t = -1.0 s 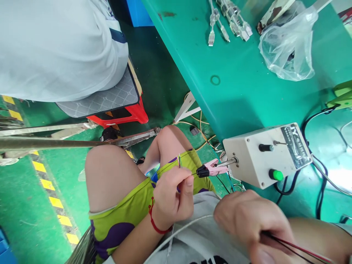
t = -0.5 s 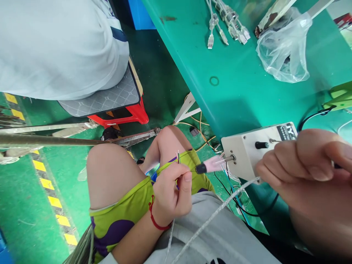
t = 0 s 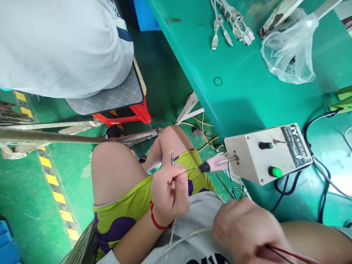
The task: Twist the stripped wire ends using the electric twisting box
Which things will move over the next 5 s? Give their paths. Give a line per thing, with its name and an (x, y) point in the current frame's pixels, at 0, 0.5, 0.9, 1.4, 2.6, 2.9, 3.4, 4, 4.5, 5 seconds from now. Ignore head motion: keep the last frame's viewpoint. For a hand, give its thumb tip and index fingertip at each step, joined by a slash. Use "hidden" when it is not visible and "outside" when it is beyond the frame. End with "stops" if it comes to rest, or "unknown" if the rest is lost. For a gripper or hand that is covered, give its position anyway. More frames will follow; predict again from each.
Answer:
grey cable with stripped wire ends: (187, 236) (181, 218) (181, 219) (182, 219) (183, 214) (187, 225) (205, 216) (175, 249) (172, 258) (169, 260)
left hand: (182, 177)/(182, 172) (187, 177)/(186, 170) (187, 177)/(187, 170) (189, 177)/(190, 171) (191, 172)/(194, 169) (190, 173)/(193, 171) (187, 171)/(190, 172) (182, 183)/(185, 181) (197, 203)/(201, 197) (200, 204)/(204, 198)
right hand: outside (208, 165)/(199, 179) (215, 167)/(195, 151) (213, 165)/(202, 156) (219, 153)/(201, 151) (207, 186)/(216, 205) unknown

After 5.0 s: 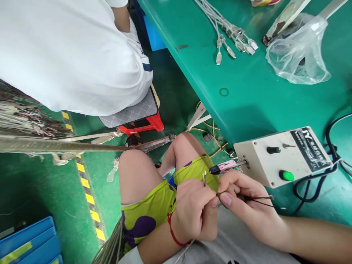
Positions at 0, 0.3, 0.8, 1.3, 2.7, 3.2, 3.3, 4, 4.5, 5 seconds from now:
grey cable with stripped wire ends: (190, 244) (191, 235) (196, 220) (196, 213) (203, 217) (215, 223) (215, 224) (201, 222) (188, 229) (186, 225)
left hand: (213, 202)/(216, 198) (206, 191)/(209, 187) (197, 176)/(200, 174) (199, 173)/(202, 172) (203, 173)/(207, 175) (202, 174)/(205, 175) (201, 174)/(205, 175) (210, 193)/(212, 189) (210, 187)/(211, 185) (205, 178)/(204, 178)
right hand: (219, 188)/(222, 196) (224, 174)/(227, 202) (227, 163)/(223, 191) (232, 163)/(217, 159) unknown

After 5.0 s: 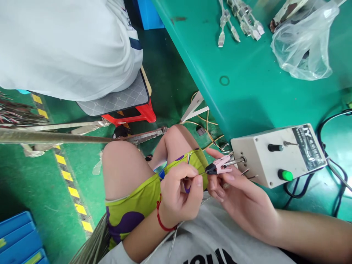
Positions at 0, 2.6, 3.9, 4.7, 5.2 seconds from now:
grey cable with stripped wire ends: (176, 231) (201, 238) (188, 222) (189, 219) (191, 216)
left hand: (198, 177)/(198, 177) (189, 172)/(191, 172) (196, 173)/(197, 175) (196, 169)/(197, 172) (199, 170)/(201, 173)

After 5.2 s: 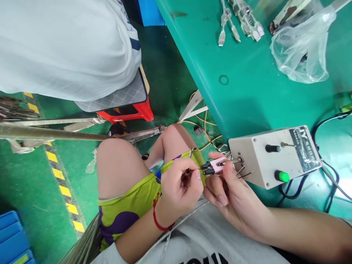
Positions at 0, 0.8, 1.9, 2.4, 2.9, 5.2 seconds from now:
grey cable with stripped wire ends: (186, 218) (187, 221) (217, 232) (216, 236) (203, 251) (19, 207)
left hand: (196, 170)/(198, 173) (197, 170)/(198, 174) (195, 170)/(197, 176) (192, 172)/(194, 177) (198, 189)/(199, 190) outside/(54, 198)

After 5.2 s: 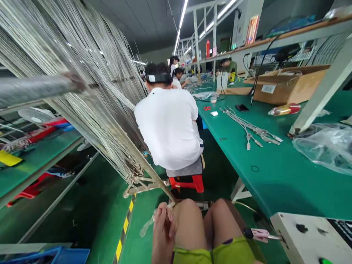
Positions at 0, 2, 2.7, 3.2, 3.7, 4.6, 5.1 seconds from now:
grey cable with stripped wire ends: (167, 210) (261, 251) outside outside outside outside (258, 262)
left hand: (169, 208)/(169, 216) (241, 232)/(246, 241) (247, 245)/(253, 255) (236, 233)/(243, 242) (249, 245)/(249, 257) outside outside

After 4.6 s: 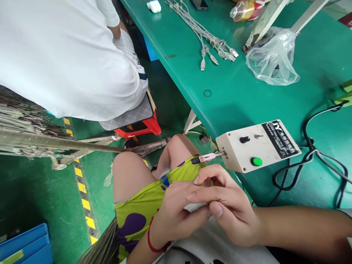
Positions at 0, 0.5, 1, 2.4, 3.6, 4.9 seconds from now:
grey cable with stripped wire ends: (203, 205) (200, 189) (198, 188) (191, 186) (185, 182) (190, 187)
left hand: (218, 202)/(213, 204) (202, 188)/(209, 186) (191, 188)/(194, 191) (184, 184)/(184, 180) (178, 185)/(181, 183) (192, 188)/(195, 185)
right hand: (209, 206)/(184, 196) (198, 188)/(192, 183) (199, 189)/(196, 188) (199, 184)/(200, 188) (191, 185)/(196, 180) (198, 190)/(195, 185)

